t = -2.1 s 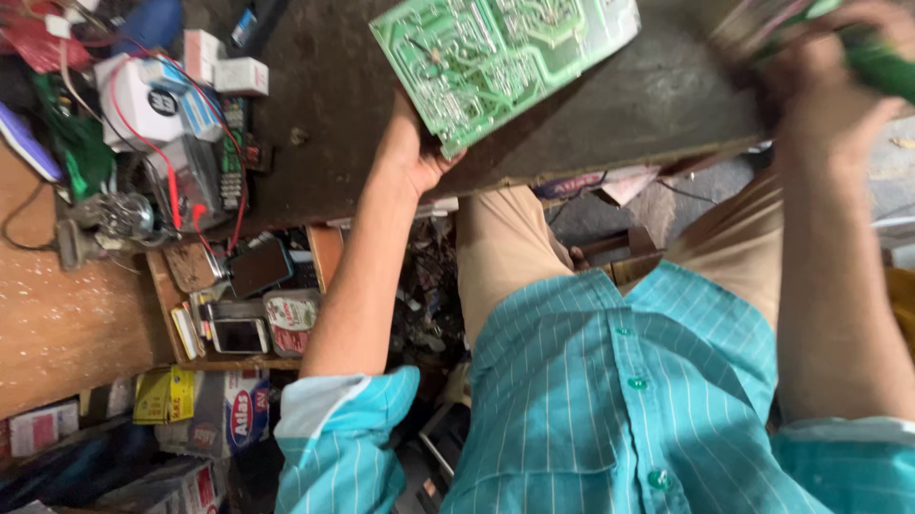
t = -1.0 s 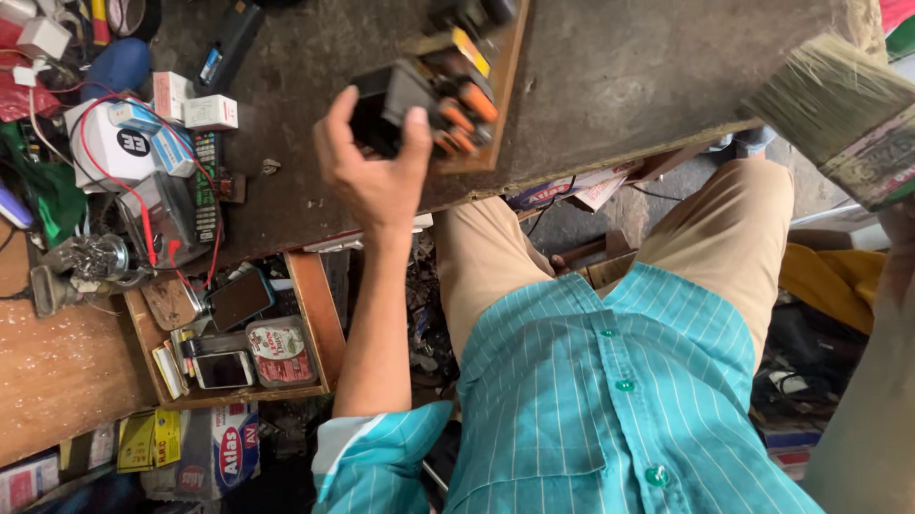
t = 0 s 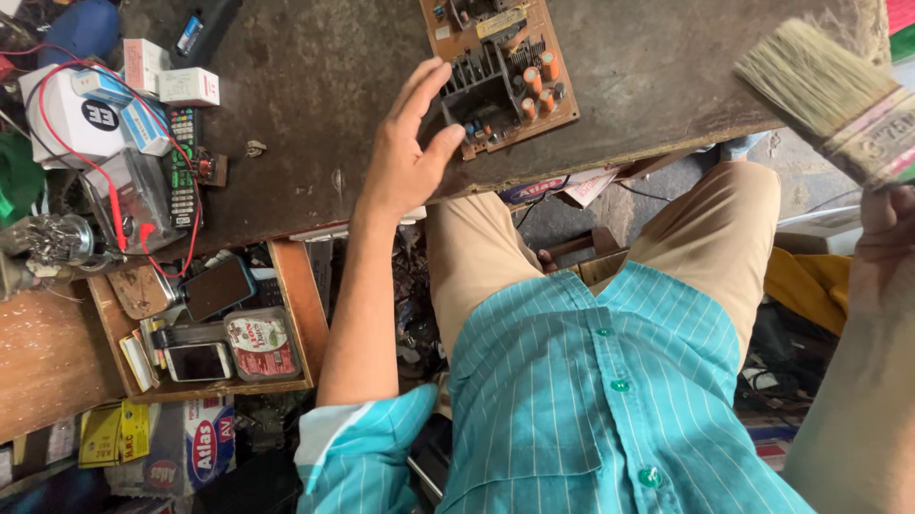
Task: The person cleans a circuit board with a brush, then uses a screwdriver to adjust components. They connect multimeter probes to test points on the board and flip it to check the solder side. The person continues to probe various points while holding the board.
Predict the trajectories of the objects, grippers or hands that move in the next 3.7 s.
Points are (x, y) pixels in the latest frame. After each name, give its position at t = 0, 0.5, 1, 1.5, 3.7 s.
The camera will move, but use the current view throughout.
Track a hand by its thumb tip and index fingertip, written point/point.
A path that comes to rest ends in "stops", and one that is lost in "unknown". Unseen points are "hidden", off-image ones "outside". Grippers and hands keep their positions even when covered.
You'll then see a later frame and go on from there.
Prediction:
brown and green circuit board: (495, 60) (479, 70) (472, 66) (468, 63) (492, 80)
wide green-handled paintbrush: (851, 117) (714, 146) (675, 93) (740, 78) (583, 74)
left hand: (459, 134)/(445, 66) (531, 115)/(488, 68) (501, 108)/(475, 59) (487, 108)/(462, 67) (451, 143)/(475, 83)
right hand: outside (735, 177)/(745, 165) (726, 72)/(714, 66) (719, 93)/(721, 80) (609, 61)/(628, 32)

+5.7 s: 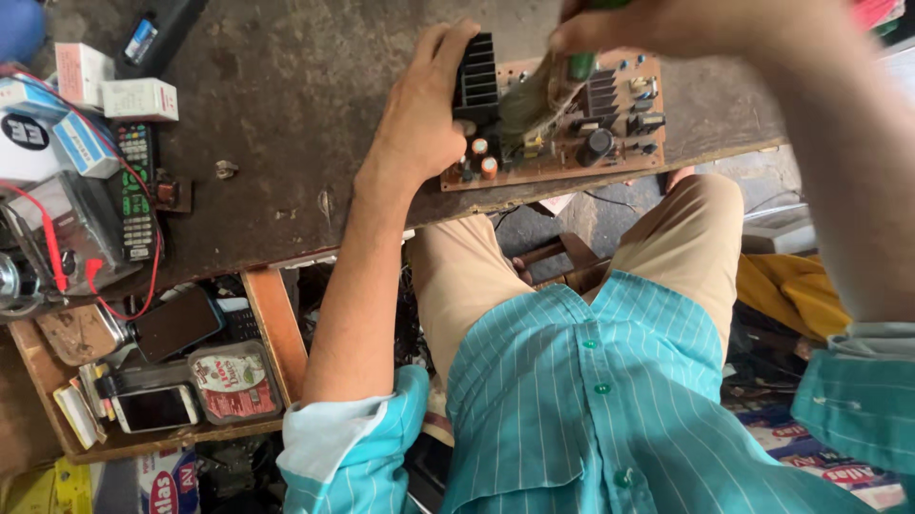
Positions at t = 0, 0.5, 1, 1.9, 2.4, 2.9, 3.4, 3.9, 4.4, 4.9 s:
brown and green circuit board: (558, 120) (547, 116) (541, 120) (535, 104) (532, 88) (545, 103) (545, 103) (545, 103) (547, 98) (535, 85)
wide green-handled paintbrush: hidden (649, 13) (728, 54) outside (729, 244) (557, 283) (361, 179) (294, 92) stops
left hand: (461, 124)/(473, 23) (459, 127)/(464, 26) (442, 125)/(456, 28) (440, 120)/(432, 23) (441, 99)/outside (558, 351)/(559, 303) (363, 229)/(351, 220) (397, 147)/(364, 107) (478, 88)/(452, 56) (445, 54)/(430, 24)

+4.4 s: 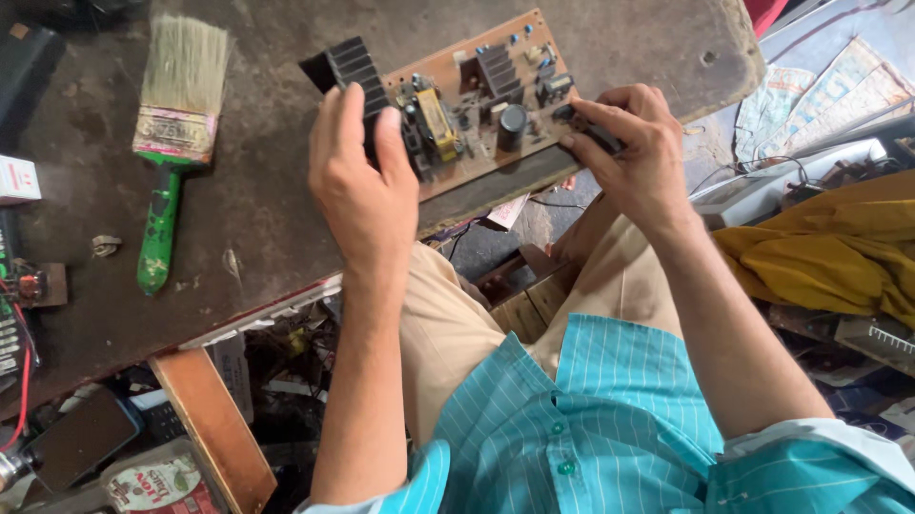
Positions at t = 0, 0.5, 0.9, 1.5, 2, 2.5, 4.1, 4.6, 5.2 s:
brown and green circuit board: (465, 107) (459, 100) (459, 109) (454, 92) (425, 96) (421, 105) (451, 162) stops
wooden drawer of tools and wires: hidden hidden hidden hidden hidden hidden (502, 175) (537, 253) (538, 259)
orange-handled screwdriver: hidden hidden hidden hidden hidden hidden hidden (487, 275) (511, 273)
left hand: (390, 110)/(355, 81) (350, 82)/(326, 53) (484, 147)/(455, 115) (421, 139)/(379, 99) (346, 108)/(278, 60) (415, 98)/(404, 12) unknown
right hand: (569, 141)/(576, 100) (539, 145)/(548, 119) (546, 167)/(561, 140) (543, 182)/(552, 168) (547, 179)/(556, 165) (544, 180)/(553, 167) (497, 183)/(474, 165) (609, 335)/(575, 313) (589, 300)/(572, 269)

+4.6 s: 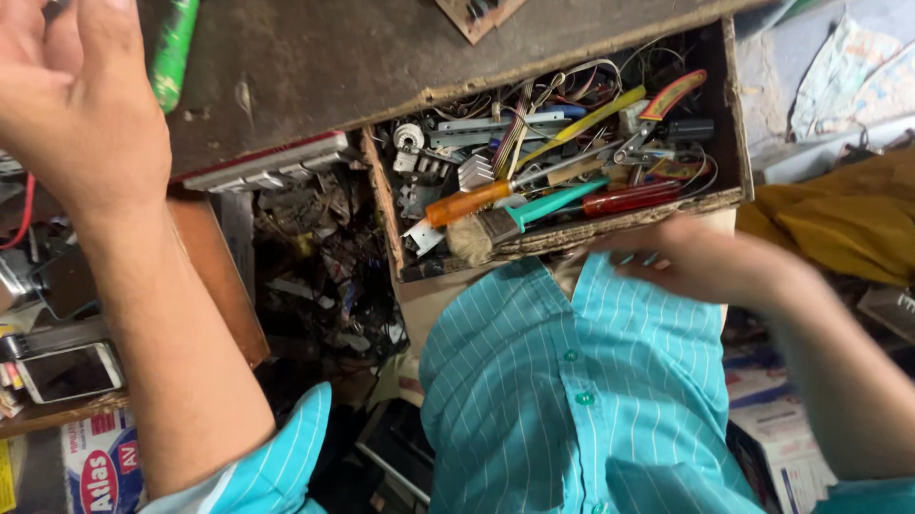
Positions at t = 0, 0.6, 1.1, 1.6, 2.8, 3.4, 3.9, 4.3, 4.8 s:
brown and green circuit board: (479, 11) (479, 11) (479, 11) (479, 11) (479, 11) (479, 11) outside outside outside
orange-handled screwdriver: (503, 187) (529, 188) (473, 196) (623, 223) (657, 144) (520, 163) stops
red-handled screwdriver: (600, 203) (600, 203) (600, 203) (600, 203) (600, 203) (585, 218) (568, 221) (558, 223) (546, 226)
left hand: (116, 1)/outside (489, 205)/(497, 196) (487, 236)/(490, 205) (587, 122)/(596, 119) (118, 90)/(157, 55) (519, 212)/(511, 208) (496, 9)/outside outside outside
right hand: (619, 264)/(588, 239) (607, 214)/(595, 181) (601, 250)/(587, 180) (634, 273)/(624, 274) (673, 173)/(673, 135) (634, 210)/(618, 210) (595, 208)/(601, 219) (570, 217)/(573, 219) (569, 217)/(570, 221)

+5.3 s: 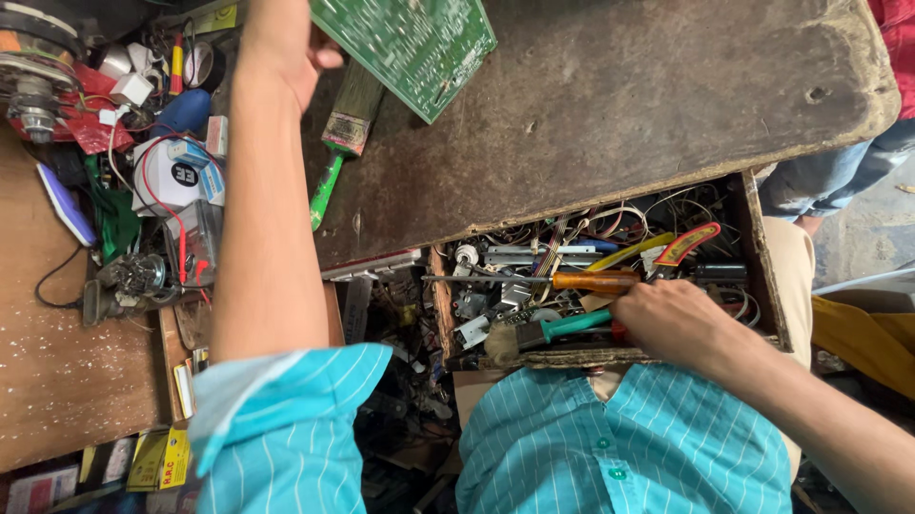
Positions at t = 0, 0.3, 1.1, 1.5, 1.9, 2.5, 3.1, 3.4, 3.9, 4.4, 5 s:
brown and green circuit board: (412, 43) (513, 95) (521, 142) (520, 140) (521, 135) (510, 122) (510, 118) (509, 122) (502, 136) stops
red-handled screwdriver: (615, 328) (657, 349) (761, 351) (745, 357) (726, 348) (636, 331) (608, 322) (612, 320) (615, 319) (689, 327) (689, 327)
small glass fuse: hidden hidden (592, 185) (592, 185) (592, 185) (581, 185) (570, 185) (565, 185) (498, 145) (558, 208) (546, 212)
left hand: outside (499, 125)/(491, 142) (571, 205)/(546, 187) (570, 206)/(547, 184) (564, 202)/(544, 182) (549, 178)/(585, 161) (568, 185)/(577, 173) (569, 192)/(564, 185) (496, 136)/(497, 138) (547, 211)/(515, 169) (531, 214)/(505, 176)
right hand: (632, 321)/(632, 323) (683, 374)/(676, 349) (788, 388)/(799, 354) (786, 382)/(762, 370) (738, 385)/(754, 354) (662, 360)/(650, 334) (648, 333)/(646, 302) (649, 329)/(652, 299) (655, 325)/(656, 296) (579, 210)/(563, 215) (560, 221)/(551, 217)

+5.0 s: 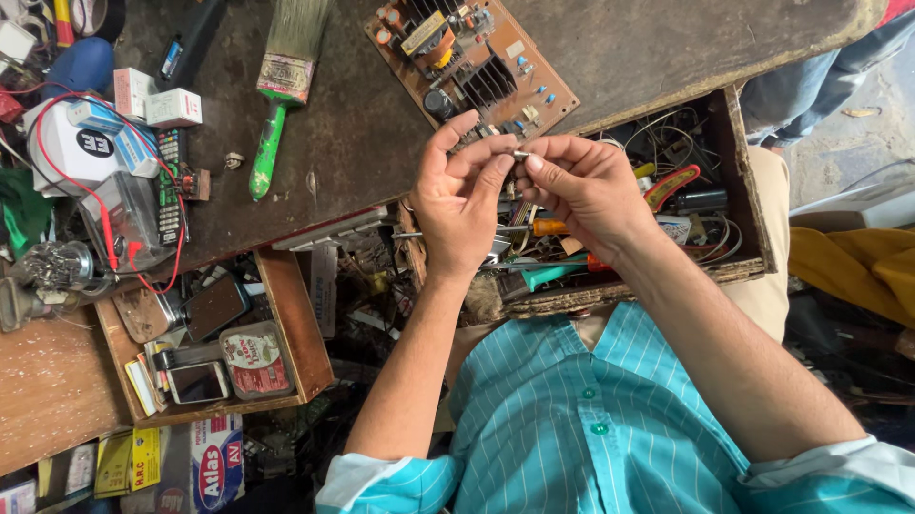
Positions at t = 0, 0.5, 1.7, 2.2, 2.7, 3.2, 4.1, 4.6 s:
brown and green circuit board: (469, 61) (469, 62) outside outside outside outside (467, 64) (459, 66)
small glass fuse: (520, 154) (584, 223) (560, 257) (559, 257) (557, 254) (551, 261) (603, 98) (567, 100)
left hand: (505, 158)/(473, 117) (516, 167)/(512, 120) outside outside outside outside (520, 143)/(532, 132) (508, 166)/(482, 118)
right hand: (536, 163)/(525, 160) (599, 219)/(593, 227) (569, 265)/(557, 251) (571, 263)/(553, 251) (569, 259)/(553, 247) (558, 267)/(556, 262) (624, 98)/(604, 48) (586, 101)/(582, 39)

